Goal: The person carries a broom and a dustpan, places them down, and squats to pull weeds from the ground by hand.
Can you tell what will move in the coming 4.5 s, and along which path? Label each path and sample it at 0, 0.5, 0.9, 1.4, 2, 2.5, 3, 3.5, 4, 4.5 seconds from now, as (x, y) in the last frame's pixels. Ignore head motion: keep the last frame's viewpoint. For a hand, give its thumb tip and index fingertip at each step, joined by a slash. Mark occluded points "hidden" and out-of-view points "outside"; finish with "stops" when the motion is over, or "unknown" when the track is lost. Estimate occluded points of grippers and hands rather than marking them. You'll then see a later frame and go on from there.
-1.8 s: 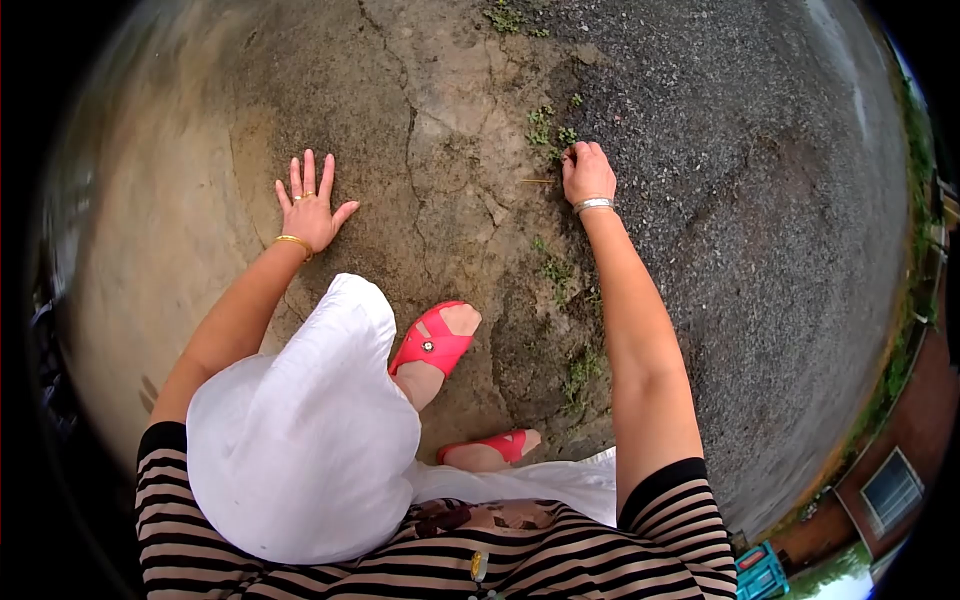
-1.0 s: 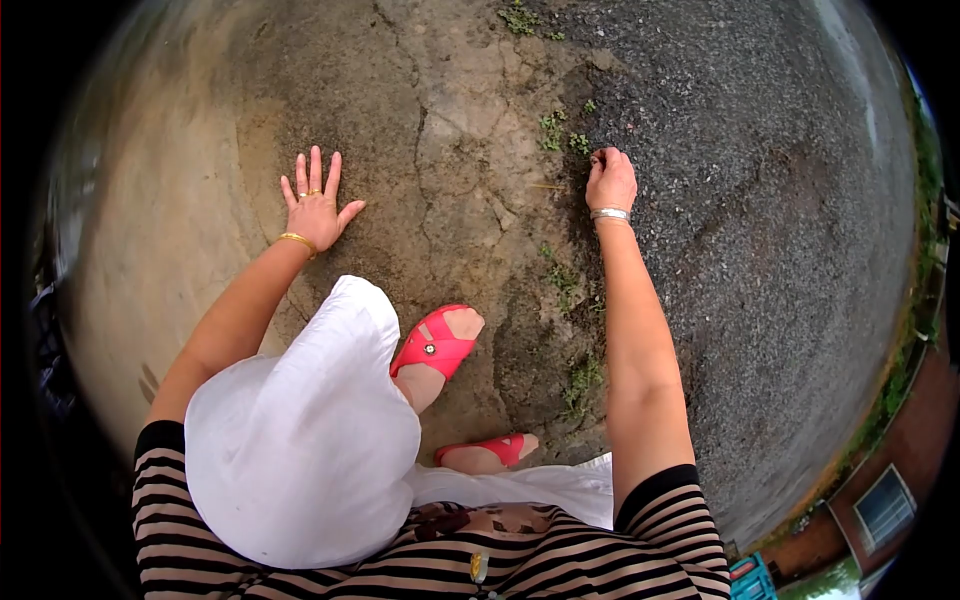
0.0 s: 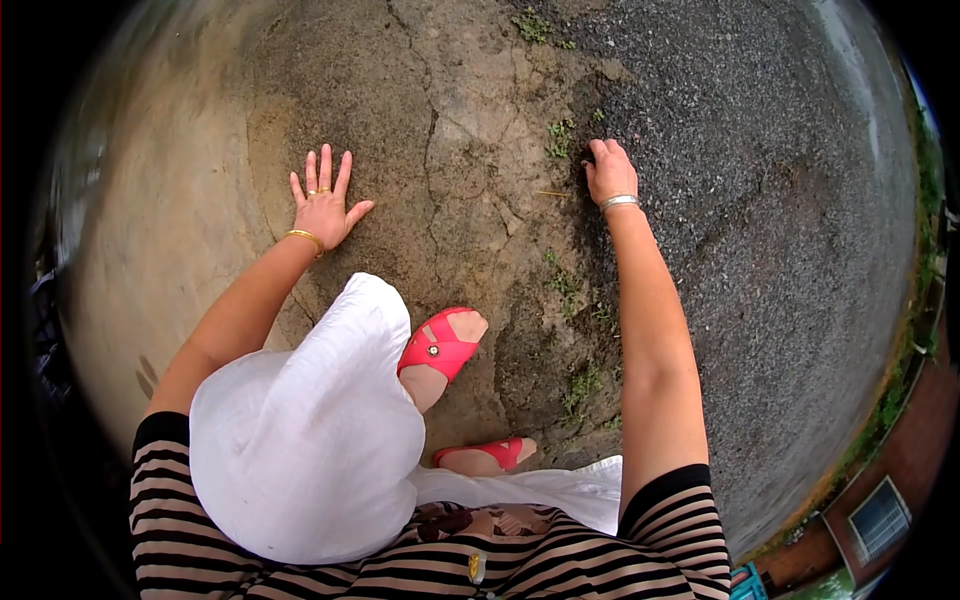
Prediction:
leafy green weed clump: (559, 138) (559, 138) (559, 138) (559, 138) (560, 136) (559, 131) (554, 131) (552, 129) (581, 120) (568, 180)
right hand: (593, 158)/(595, 151) (597, 149)/(599, 142) (599, 136)/(602, 132) (598, 120)/(600, 115) (569, 139)/(578, 128) (572, 135)/(571, 132) (560, 138)/(568, 131) (558, 136)/(568, 127) (591, 119)/(603, 113) (574, 170)/(582, 163)

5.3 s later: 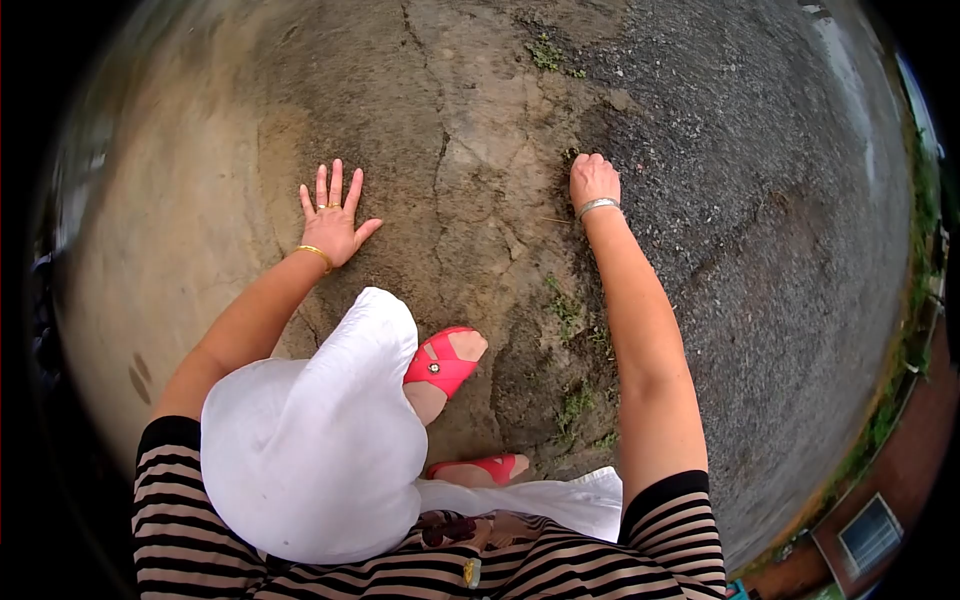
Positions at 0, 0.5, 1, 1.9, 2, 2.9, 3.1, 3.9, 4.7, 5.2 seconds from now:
right hand: (586, 168)/(588, 170) (571, 154)/(585, 150) (574, 154)/(581, 151) (585, 153)/(592, 152) (577, 150)/(586, 150) (626, 196)/(624, 190) (584, 121)/(579, 115) (542, 54)/(556, 53) (540, 46)/(549, 47) (548, 45)/(549, 50)

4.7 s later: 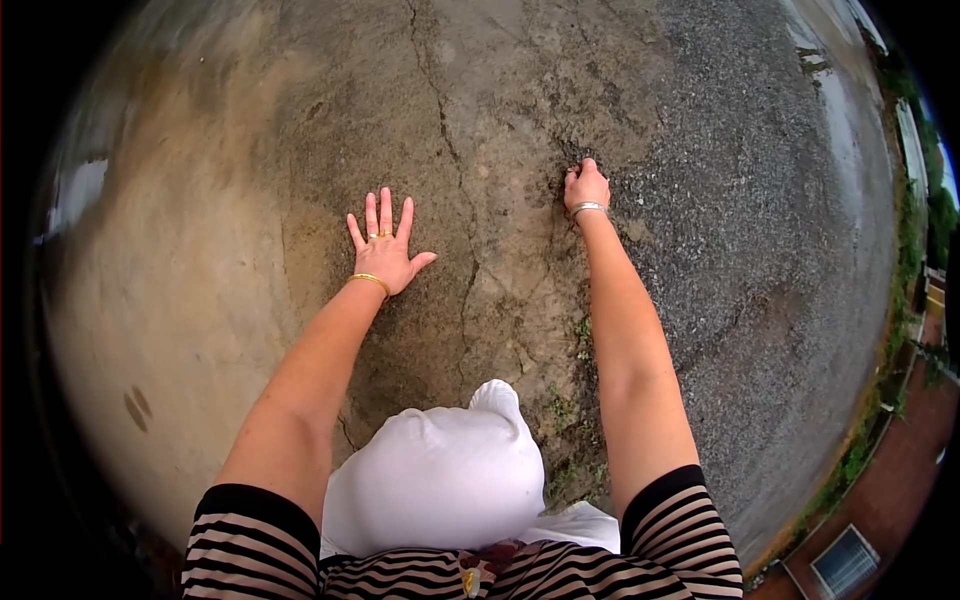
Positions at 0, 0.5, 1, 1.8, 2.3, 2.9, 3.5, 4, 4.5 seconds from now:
right hand: (573, 173)/(581, 173) (582, 175)/(581, 178) (625, 177)/(625, 178) (601, 203)/(609, 195) (633, 219)/(641, 217) (631, 540)/(633, 539) (561, 519)/(563, 515) (579, 507)/(583, 507) (587, 500)/(590, 500)

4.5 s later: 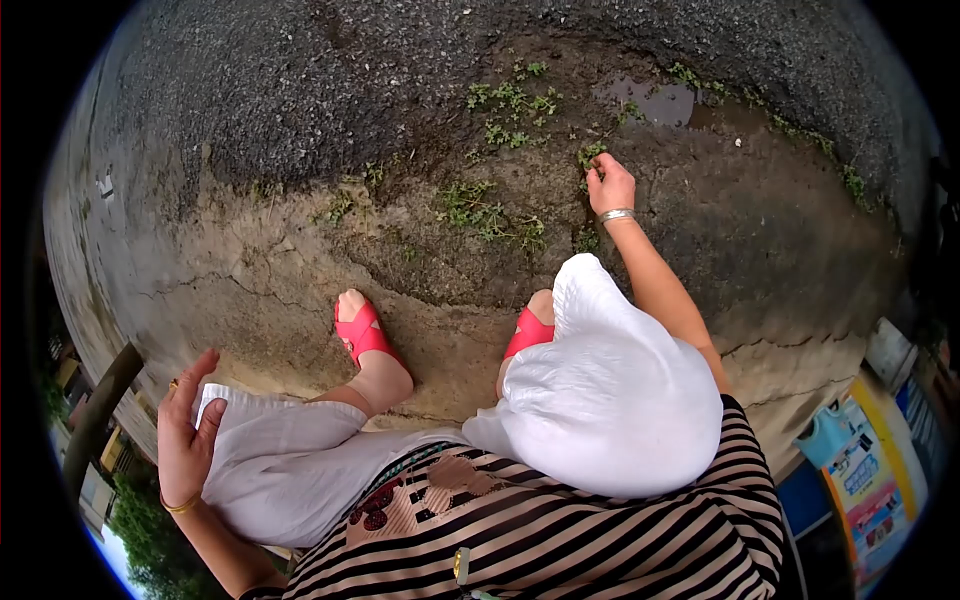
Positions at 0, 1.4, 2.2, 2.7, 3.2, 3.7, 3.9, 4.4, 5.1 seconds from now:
bushy green weed: (591, 157) (614, 169) hidden hidden hidden hidden hidden hidden hidden
thin green weed tuft: (631, 111) (631, 111) (631, 111) (631, 111) (631, 111) (624, 114) (626, 111) (650, 91) hidden
left hand: (224, 404)/(212, 357) (222, 408)/(212, 368) (223, 418)/(210, 377) (221, 418)/(209, 376) (219, 412)/(207, 369) (217, 414)/(207, 373) (216, 419)/(206, 378) unknown
right hand: (591, 169)/(597, 163) (612, 175)/(615, 168) (590, 175)/(596, 171) (590, 189)/(599, 181) (590, 188)/(594, 180) (623, 130)/(629, 118) (633, 118)/(636, 110) (656, 87)/(658, 83) (617, 198)/(626, 191)

